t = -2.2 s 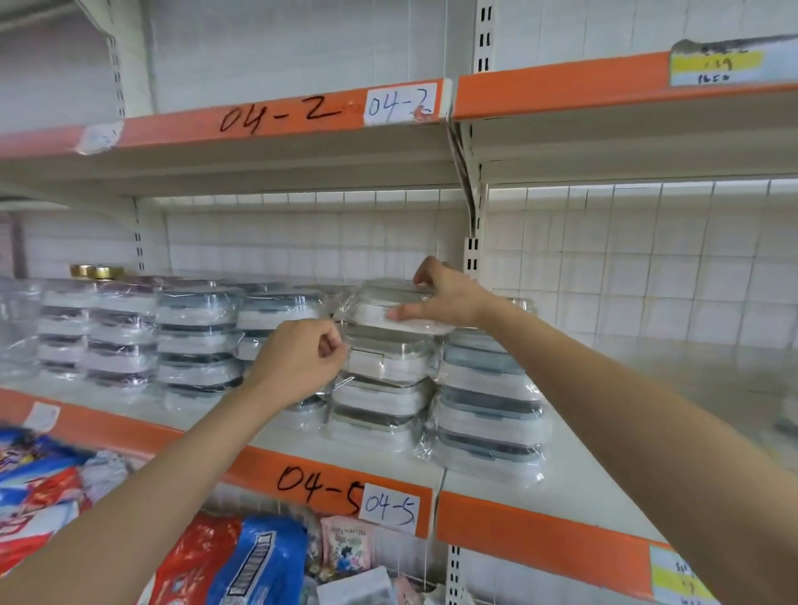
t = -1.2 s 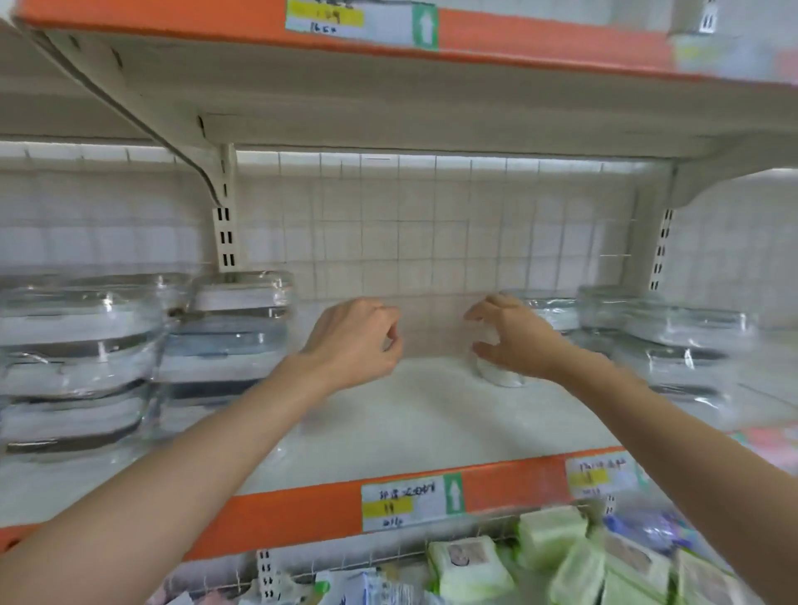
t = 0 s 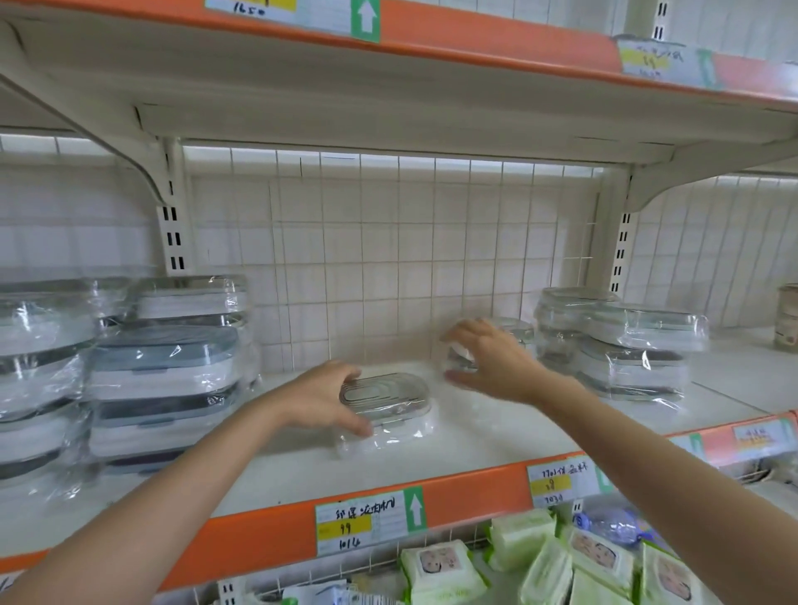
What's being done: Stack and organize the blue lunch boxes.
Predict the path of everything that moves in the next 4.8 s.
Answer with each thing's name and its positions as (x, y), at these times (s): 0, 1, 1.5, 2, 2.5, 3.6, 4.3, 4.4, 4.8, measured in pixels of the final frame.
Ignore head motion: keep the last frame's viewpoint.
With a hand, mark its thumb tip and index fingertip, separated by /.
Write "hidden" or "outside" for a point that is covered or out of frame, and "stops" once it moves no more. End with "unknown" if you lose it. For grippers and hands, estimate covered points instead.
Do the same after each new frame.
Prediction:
wrapped transparent lunch box: (387, 407) (366, 404) (353, 408) (358, 419) (360, 400) (313, 388) stops
wrapped transparent lunch box: (494, 341) (460, 403) (400, 353) (365, 371) (357, 365) (314, 353) stops
wrapped blue-lid lunch box: (476, 367) (476, 367) (476, 367) (476, 367) (466, 367) (461, 406) (407, 419) (383, 422) (362, 382)
wrapped transparent lunch box: (645, 329) (645, 329) (645, 329) (645, 329) (645, 329) (649, 330) (500, 381) (478, 395) (459, 401)
left hand: (376, 429)/(365, 368) (374, 422)/(336, 357) (340, 397)/(300, 339) (344, 397)/(307, 330) (358, 396)/(354, 333) (468, 430)/(468, 380) (424, 452)/(408, 376) (403, 454)/(388, 377) (380, 418)/(367, 339)
right hand: (439, 369)/(435, 331) (455, 430)/(450, 358) (389, 375)/(402, 328) (368, 386)/(366, 343) (465, 368)/(468, 344) (567, 338)/(555, 302) (486, 393)/(475, 342) (467, 413)/(456, 361) (457, 437)/(446, 374)

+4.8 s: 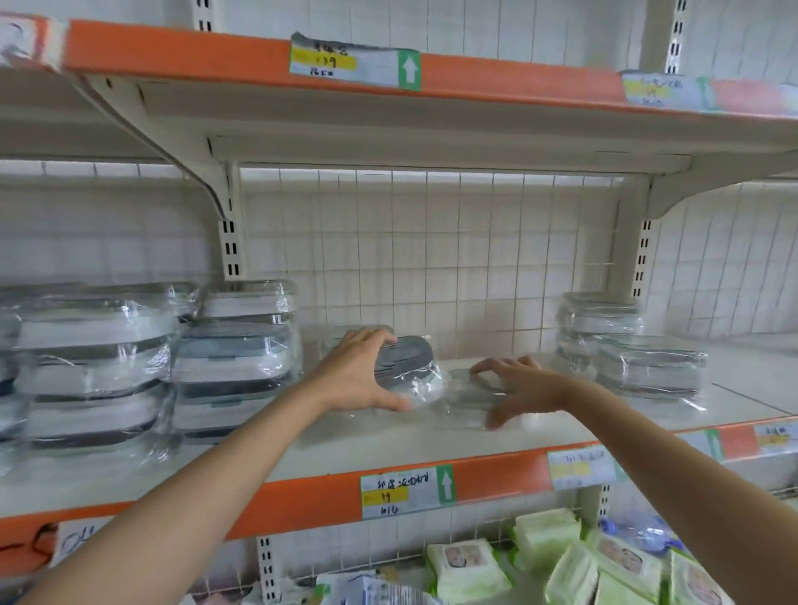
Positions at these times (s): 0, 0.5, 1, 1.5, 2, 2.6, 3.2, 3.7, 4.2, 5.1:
wrapped blue-lid lunch box: (399, 369) (279, 280) (242, 310) (217, 315) (226, 316) stops
wrapped transparent lunch box: (484, 394) (403, 335) (378, 315) (346, 321) stops
wrapped transparent lunch box: (650, 363) (650, 363) (650, 363) (650, 363) (650, 363) (608, 374) (428, 401) (359, 416) stops
wrapped transparent lunch box: (648, 398) (648, 398) (648, 398) (648, 398) (648, 398) (648, 398) (552, 385) (385, 362) (365, 378) (365, 378)
left hand: (412, 405)/(400, 336) (291, 303)/(287, 256) (239, 322)/(267, 278) (301, 321)/(318, 296) (482, 373)/(482, 354) (608, 400)/(579, 337) (419, 424)/(422, 373) (319, 355)/(343, 314) (396, 357)/(402, 338) (522, 370)/(515, 348)
right hand: (482, 427)/(471, 371) (401, 350)/(403, 317) (373, 330)/(383, 297) (353, 328)/(354, 297) (542, 355)/(536, 324) (621, 349)/(595, 329) (545, 405)/(540, 351) (386, 383)/(382, 333) (426, 372)/(426, 329) (589, 328)/(591, 294)

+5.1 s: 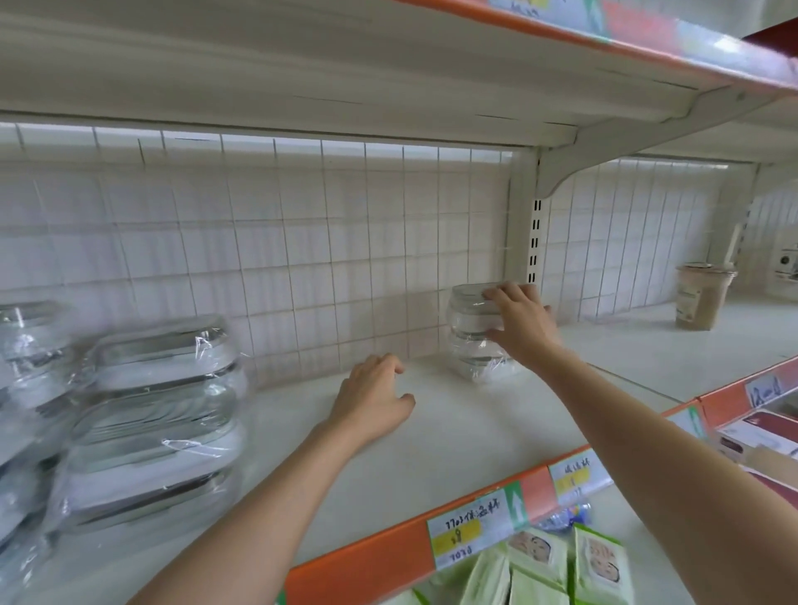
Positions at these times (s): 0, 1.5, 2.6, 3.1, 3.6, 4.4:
wrapped transparent lunch box: (486, 307) (363, 392) (142, 388) (119, 410) stops
wrapped transparent lunch box: (476, 342) (445, 335) (328, 326) (168, 306) (154, 314) (154, 314)
wrapped transparent lunch box: (484, 367) (484, 367) (484, 367) (484, 367) (484, 367) (426, 410)
left hand: (410, 389)/(402, 361) (368, 414)/(344, 366) (160, 405)/(163, 332) (136, 409)/(133, 366) (287, 383)/(282, 343) (400, 441)/(354, 374)
right hand: (484, 326)/(485, 286) (450, 353)/(444, 315) (318, 341)/(338, 298) (188, 311)/(199, 277) (329, 336)/(334, 309) (440, 403)/(415, 353)

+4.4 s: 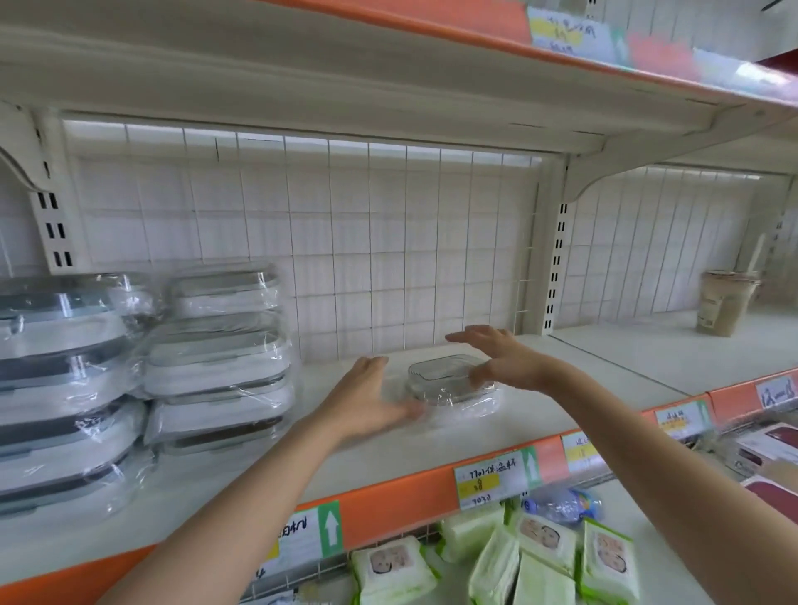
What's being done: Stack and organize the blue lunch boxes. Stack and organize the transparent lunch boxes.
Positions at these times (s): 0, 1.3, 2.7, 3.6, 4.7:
wrapped transparent lunch box: (453, 385) (205, 310) (201, 285) (201, 285) (372, 407)
left hand: (430, 408)/(389, 352) (242, 317)/(239, 264) outside outside/(22, 359) (240, 360)/(228, 317)
right hand: (466, 380)/(444, 336) (311, 271)/(298, 263) outside/(7, 436) (165, 355)/(203, 303) (358, 471)/(407, 388)

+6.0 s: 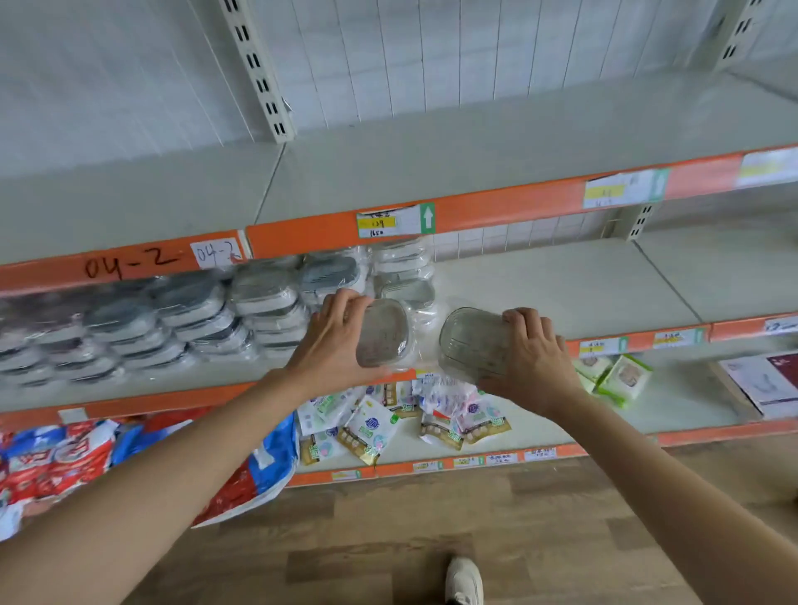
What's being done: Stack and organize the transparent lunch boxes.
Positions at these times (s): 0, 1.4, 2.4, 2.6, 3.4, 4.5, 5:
wrapped transparent lunch box: (383, 332) (377, 145) (433, 118) (433, 118) (452, 131) (537, 109) (528, 116)
wrapped transparent lunch box: (475, 343) (451, 144) (516, 116) (515, 117) (441, 105) (526, 91) (526, 84)
left hand: (400, 374)/(372, 300) (379, 179)/(371, 121) (440, 150)/(405, 97) (440, 146)/(402, 92) (437, 125)/(399, 98) (518, 109)/(494, 91) (465, 131)/(459, 126)
right hand: (470, 375)/(499, 313) (452, 163)/(460, 104) (517, 137)/(531, 92) (519, 135)/(532, 92) (453, 109)/(447, 72) (554, 107)/(550, 52) (538, 90)/(534, 67)

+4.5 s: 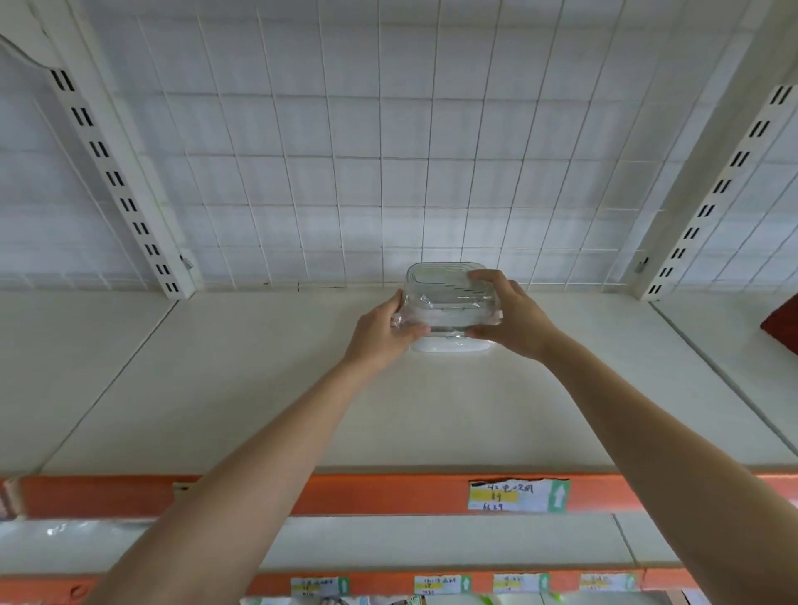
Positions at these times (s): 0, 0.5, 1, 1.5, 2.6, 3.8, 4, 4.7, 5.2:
wrapped transparent lunch box: hidden hidden hidden hidden (316, 505) (391, 580) (384, 604) (446, 592) (458, 401)
wrapped transparent lunch box: (296, 505) (296, 505) (296, 505) (296, 505) (312, 476) (328, 578) (313, 594) (284, 578) (342, 393)
left hand: (429, 329)/(410, 298) (353, 365)/(353, 349) outside/(260, 560) (302, 593)/(307, 541) (306, 510)/(300, 447) outside/(316, 542) outside/(304, 550) outside/(282, 493) (351, 430)/(325, 357)
right hand: (468, 333)/(469, 275) (436, 342)/(438, 309) outside/(335, 556) (338, 603)/(353, 554) (300, 516)/(341, 466) outside/(422, 578) outside/(422, 591) outside/(499, 559) (474, 439)/(478, 355)

